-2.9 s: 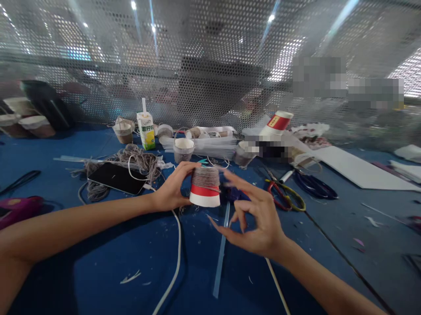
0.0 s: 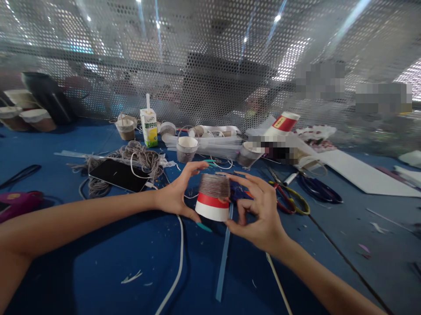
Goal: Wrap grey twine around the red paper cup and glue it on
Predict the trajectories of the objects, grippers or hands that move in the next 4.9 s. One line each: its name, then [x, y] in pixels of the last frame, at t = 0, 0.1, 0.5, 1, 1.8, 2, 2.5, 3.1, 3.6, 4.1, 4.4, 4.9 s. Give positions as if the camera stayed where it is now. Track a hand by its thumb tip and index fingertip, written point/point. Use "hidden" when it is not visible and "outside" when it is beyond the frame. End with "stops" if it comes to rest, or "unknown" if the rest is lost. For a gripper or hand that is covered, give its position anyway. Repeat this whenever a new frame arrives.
red paper cup wrapped in twine: [214, 198] [212, 198] [211, 188] [212, 191] [205, 180] [202, 182] [203, 174] [203, 177] [203, 179] [203, 175] [203, 175] [200, 170]
blue hot glue gun: [237, 192] [237, 192] [237, 192] [237, 192] [241, 195] [239, 195] [263, 186] [248, 206] [247, 207] [255, 203] [257, 199] [251, 188]
grey twine strand: hidden hidden hidden hidden [218, 202] [212, 205] [212, 198] [209, 203] [209, 204] [211, 199] [212, 197] [211, 193]
left hand: [202, 223]/[211, 166] [205, 218]/[214, 169] [204, 201]/[211, 167] [206, 208]/[211, 169] [198, 190]/[209, 163] [198, 195]/[205, 163] [200, 190]/[198, 157] [200, 192]/[205, 160] [200, 193]/[207, 160] [201, 191]/[202, 157] [201, 190]/[201, 155] [198, 184]/[196, 151]
right hand: [225, 214]/[241, 176] [225, 214]/[242, 177] [238, 240]/[230, 221] [232, 217]/[251, 175] [253, 204]/[250, 190] [252, 203]/[250, 195] [246, 191]/[249, 189] [237, 203]/[243, 214] [238, 204]/[245, 215] [242, 201]/[251, 213] [246, 199]/[254, 211] [241, 190]/[250, 195]

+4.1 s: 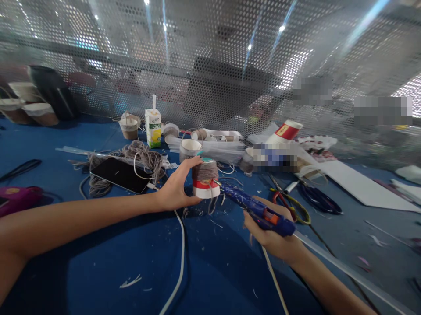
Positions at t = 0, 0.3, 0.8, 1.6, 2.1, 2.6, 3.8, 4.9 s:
red paper cup wrapped in twine: [207, 179] [206, 179] [203, 174] [202, 179] [202, 180] [205, 185] [206, 188] [218, 206]
blue hot glue gun: [259, 211] [261, 207] [254, 195] [240, 189] stops
grey twine strand: [213, 204] [214, 202] [214, 198] [212, 202] [221, 193] [223, 195] hidden hidden
left hand: [203, 195]/[206, 161] [203, 194]/[205, 159] [201, 188]/[200, 155] [202, 194]/[205, 161] [201, 196]/[205, 160] [201, 200]/[208, 164] [204, 202]/[214, 169] [206, 220]/[220, 178]
right hand: [245, 208]/[253, 221] [249, 206]/[256, 218] [243, 197]/[252, 201] [234, 231]/[225, 218] [253, 204]/[242, 202] [255, 194]/[246, 196] [243, 216]/[229, 212] [229, 218]/[237, 183]

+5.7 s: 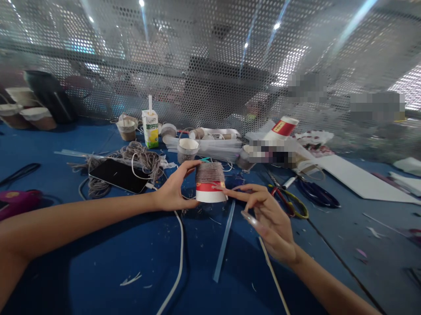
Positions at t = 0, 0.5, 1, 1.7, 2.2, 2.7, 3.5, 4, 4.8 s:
red paper cup wrapped in twine: [211, 183] [211, 182] [212, 187] [212, 187] [220, 208] [219, 202] [206, 183] [205, 179] [200, 176]
left hand: [203, 199]/[205, 161] [203, 200]/[205, 161] [203, 202]/[209, 166] [203, 204]/[210, 164] [204, 220]/[219, 178] [203, 214]/[218, 176] [198, 195]/[209, 164] [198, 193]/[205, 159] [200, 188]/[202, 156]
right hand: [250, 213]/[249, 212] [261, 206]/[260, 212] [252, 211]/[251, 215] [239, 211]/[246, 199] [224, 221]/[238, 183] [223, 215]/[236, 177] [235, 214]/[239, 206] [252, 206]/[248, 205] [250, 198]/[251, 193]

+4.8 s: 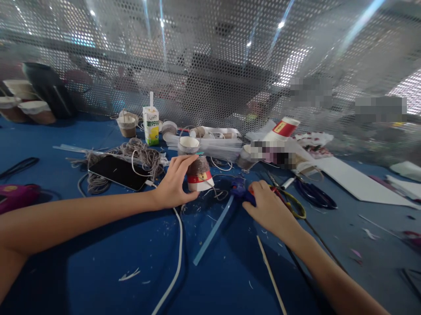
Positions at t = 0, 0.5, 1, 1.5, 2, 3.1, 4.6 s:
blue hot glue gun: [241, 192] [254, 201] [245, 204] [245, 205] [247, 204] [255, 197] [232, 188]
left hand: [199, 186]/[203, 155] [198, 186]/[204, 156] [200, 191]/[208, 159] [199, 191]/[210, 160] [200, 191]/[208, 160] [202, 190]/[206, 158] [203, 196]/[207, 160]
right hand: [249, 197]/[250, 192] [238, 203]/[243, 205] [236, 204]/[243, 213] [235, 205]/[245, 214] [238, 205]/[250, 214] [245, 201]/[254, 207] [235, 222]/[229, 212]

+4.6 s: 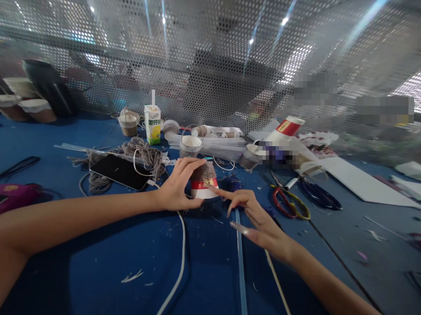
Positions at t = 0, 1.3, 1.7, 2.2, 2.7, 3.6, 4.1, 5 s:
red paper cup wrapped in twine: [205, 180] [207, 186] [208, 187] [211, 186] [212, 186] [218, 202] [214, 188] [214, 186]
left hand: [206, 196]/[210, 160] [206, 202]/[217, 166] [207, 202]/[219, 167] [204, 200]/[216, 164] [203, 202]/[214, 162] [205, 219]/[221, 174] [208, 198]/[218, 166] [207, 197]/[218, 165]
right hand: [239, 224]/[233, 213] [231, 219]/[227, 215] [233, 216]/[230, 213] [241, 213]/[237, 217] [257, 203]/[247, 210] [227, 217]/[241, 180] [241, 222]/[251, 219] [253, 218]/[250, 219]

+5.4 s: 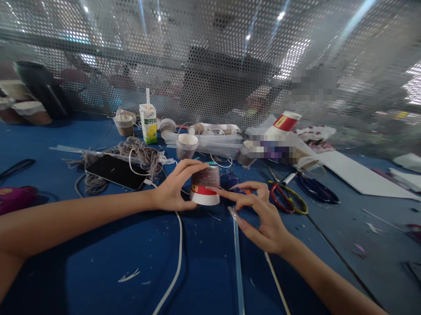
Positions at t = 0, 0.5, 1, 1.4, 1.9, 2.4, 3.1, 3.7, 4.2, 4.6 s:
red paper cup wrapped in twine: [205, 186] [211, 184] [213, 196] [210, 192] [187, 153] [186, 152] [187, 153] [185, 152] [179, 147] [188, 155]
grey twine strand: hidden hidden hidden hidden [208, 198] [209, 187] [210, 182] [212, 143] [201, 181] [196, 218]
left hand: [200, 197]/[213, 164] [203, 197]/[211, 158] [204, 207]/[214, 168] [205, 206]/[216, 167] [195, 170]/[178, 143] [195, 169]/[177, 143] [196, 168]/[177, 144] [194, 165]/[176, 143] [189, 158]/[170, 145] [196, 168]/[180, 143]
right hand: [239, 211]/[239, 212] [246, 201]/[265, 181] [226, 212]/[237, 172] [224, 206]/[230, 174] [253, 218]/[241, 206] [234, 199]/[232, 204] [252, 195]/[242, 202] [226, 137]/[223, 144] [229, 192]/[226, 196] [265, 218]/[247, 189]

